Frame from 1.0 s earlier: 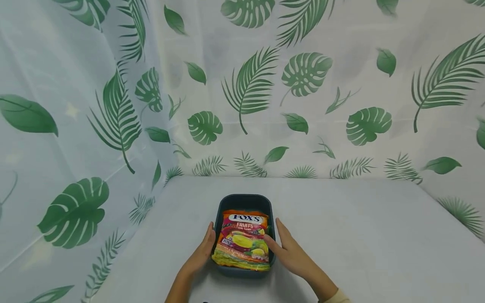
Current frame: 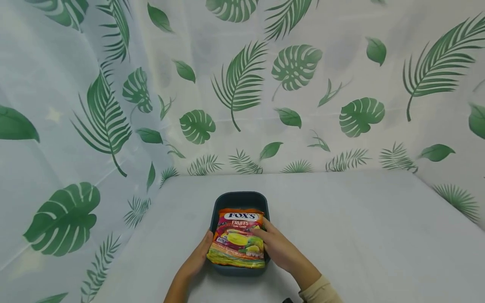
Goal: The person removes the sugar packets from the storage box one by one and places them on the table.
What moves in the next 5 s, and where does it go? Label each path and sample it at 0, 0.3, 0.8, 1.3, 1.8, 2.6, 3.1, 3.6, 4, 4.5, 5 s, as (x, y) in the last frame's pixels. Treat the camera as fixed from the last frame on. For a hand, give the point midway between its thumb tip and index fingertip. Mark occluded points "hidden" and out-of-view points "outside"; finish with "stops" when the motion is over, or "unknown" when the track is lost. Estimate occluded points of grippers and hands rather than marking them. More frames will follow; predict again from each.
orange-red Fox's Fruits candy packet: (238, 239) (236, 237) (233, 234) (233, 231) (237, 223) (256, 207) (291, 196) (302, 200) (303, 210) (299, 215) (297, 219)
right hand: (262, 220) (260, 224) (254, 224) (253, 222) (255, 218) (278, 207) (314, 197) (325, 200) (324, 208) (319, 212) (316, 215)

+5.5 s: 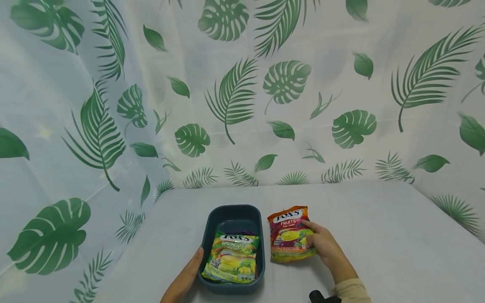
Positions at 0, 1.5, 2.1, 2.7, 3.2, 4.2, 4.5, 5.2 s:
right hand: (312, 231) (314, 238) (315, 240) (315, 243) unknown

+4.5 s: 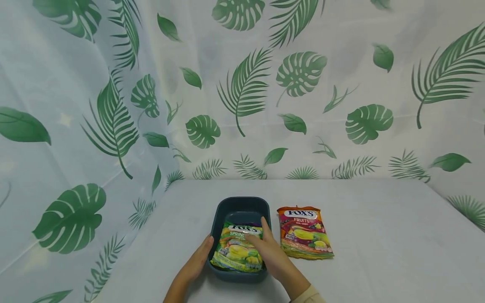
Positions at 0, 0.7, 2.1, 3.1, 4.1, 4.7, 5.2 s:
green Fox's Spring Tea candy packet: (239, 247) (238, 247) (238, 243) (294, 206) (357, 214) (363, 228) (364, 233)
right hand: (262, 223) (261, 230) (260, 236) (321, 204) (384, 211) (389, 224) (393, 225)

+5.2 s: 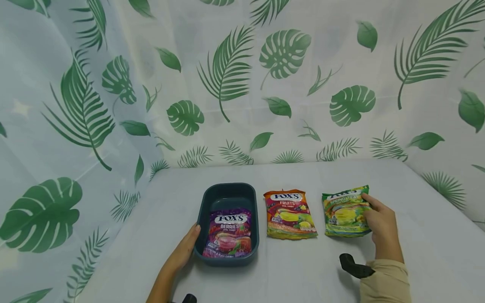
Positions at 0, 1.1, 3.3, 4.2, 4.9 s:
right hand: (373, 203) (376, 207) (379, 211) (368, 197) (283, 181)

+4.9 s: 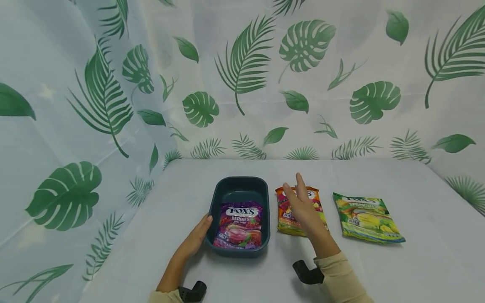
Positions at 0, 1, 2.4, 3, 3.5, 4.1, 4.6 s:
purple Fox's Berries candy packet: (239, 226) (237, 226) (236, 221) (237, 218) (239, 219) (247, 213) (272, 208)
right hand: (298, 177) (259, 206) (254, 211) (259, 212) (259, 211) (269, 201) (298, 200)

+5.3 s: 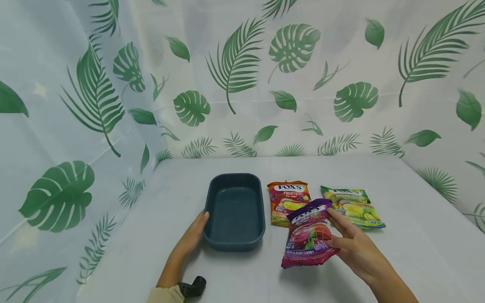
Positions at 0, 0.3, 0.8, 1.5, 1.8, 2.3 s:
purple Fox's Berries candy packet: (309, 234) (316, 242) (328, 251) (335, 261) (336, 262) hidden
right hand: (333, 222) (340, 231) (353, 239) (360, 241) (358, 244) unknown

